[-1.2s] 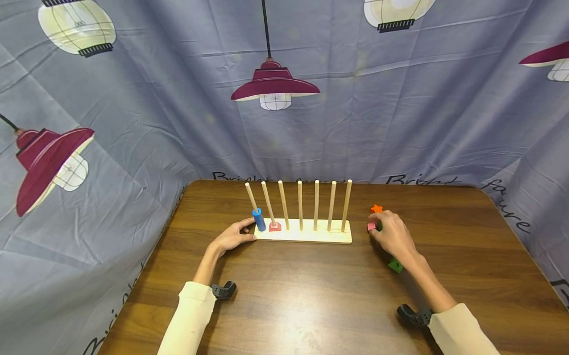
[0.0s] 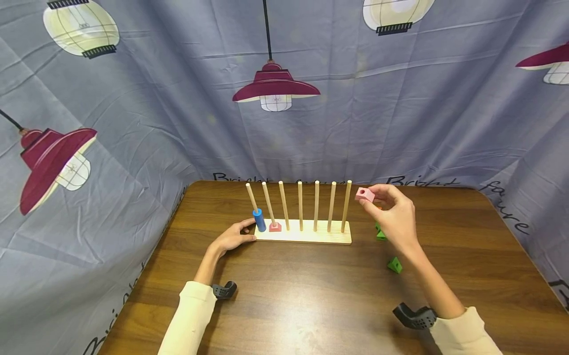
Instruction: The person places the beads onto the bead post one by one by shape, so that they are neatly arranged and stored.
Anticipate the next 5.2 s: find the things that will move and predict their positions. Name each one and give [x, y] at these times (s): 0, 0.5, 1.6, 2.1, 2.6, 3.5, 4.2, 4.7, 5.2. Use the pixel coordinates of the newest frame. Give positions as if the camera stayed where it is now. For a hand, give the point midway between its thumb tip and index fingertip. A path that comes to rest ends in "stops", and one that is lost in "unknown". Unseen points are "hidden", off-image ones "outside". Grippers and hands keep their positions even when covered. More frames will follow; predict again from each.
pink square bead: [365, 195] [315, 190] [265, 182] [265, 185] [269, 200] [275, 224] stops
right hand: [371, 197] [319, 192] [268, 183] [270, 186] [274, 200] [281, 224] [298, 241] [367, 246] [401, 262]

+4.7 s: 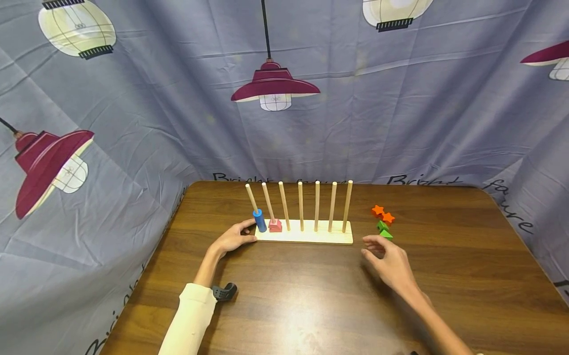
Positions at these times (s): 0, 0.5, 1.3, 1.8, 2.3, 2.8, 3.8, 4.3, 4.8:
green triangle bead: [398, 265] [398, 264] [372, 248] [338, 215] [296, 187] [281, 180] [285, 206] [288, 221] [288, 227]
right hand: [369, 247] [403, 262] [375, 251] [339, 218] [298, 188] [284, 181] [289, 206] [292, 222] [294, 224]

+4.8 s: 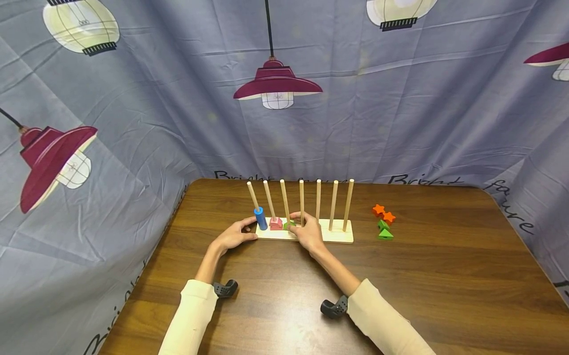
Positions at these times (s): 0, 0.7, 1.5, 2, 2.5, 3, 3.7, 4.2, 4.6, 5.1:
green triangle bead: [386, 234] [386, 234] [385, 233] [380, 235] [376, 226] [345, 198] [282, 178] [281, 179] [282, 186] [286, 204]
right hand: [295, 223] [355, 229] [391, 236] [389, 240] [384, 228] [354, 199] [288, 178] [286, 180] [288, 185] [292, 203]

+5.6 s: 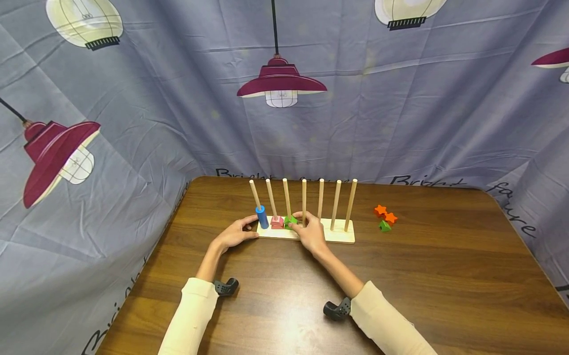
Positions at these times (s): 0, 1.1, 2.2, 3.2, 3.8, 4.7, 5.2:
green triangle bead: [385, 226] [385, 226] [381, 223] [325, 183] [286, 179] [286, 184] [288, 202]
right hand: [296, 221] [391, 225] [389, 224] [332, 185] [291, 178] [293, 185] [295, 202]

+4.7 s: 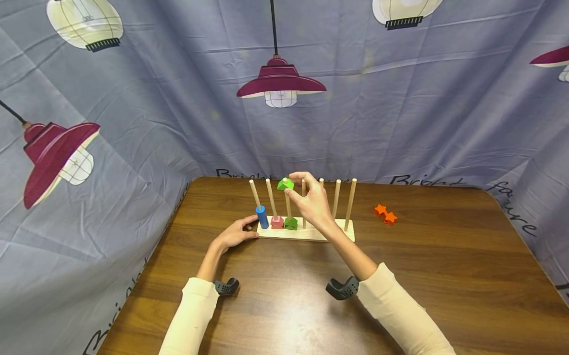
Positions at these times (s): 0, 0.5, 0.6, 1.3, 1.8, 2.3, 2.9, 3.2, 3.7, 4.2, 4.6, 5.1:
green triangle bead: [285, 184] [288, 202] [289, 208] [290, 218] stops
orange star bead: [390, 218] [390, 218] [390, 218] [390, 218] [390, 218] [390, 216] [391, 217] [390, 219] [390, 216] [374, 193] [336, 181] [306, 174]
right hand: [292, 184] [295, 202] [295, 208] [297, 219] [328, 231] [397, 215] [397, 217] [396, 219] [395, 217] [378, 193] [340, 183] [310, 175]

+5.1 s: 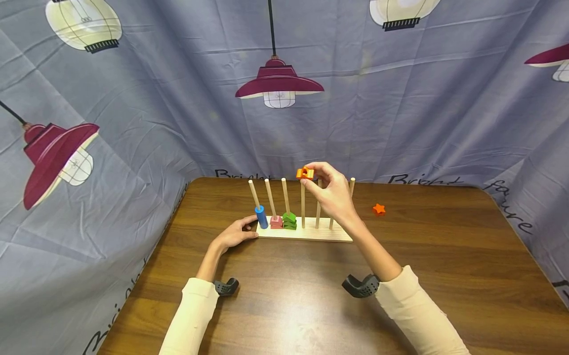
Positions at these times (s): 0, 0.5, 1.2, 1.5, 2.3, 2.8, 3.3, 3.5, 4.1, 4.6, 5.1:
orange star bead: [305, 174] [302, 178] [303, 214] [303, 221] stops
orange star bead: [379, 209] [379, 209] [379, 209] [379, 209] [379, 209] [379, 209] [380, 211] [380, 212] [383, 209] [383, 179] [334, 173]
right hand: [309, 175] [306, 180] [309, 216] [309, 223] [358, 233] [389, 209] [386, 213] [387, 214] [386, 210] [385, 177] [340, 174]

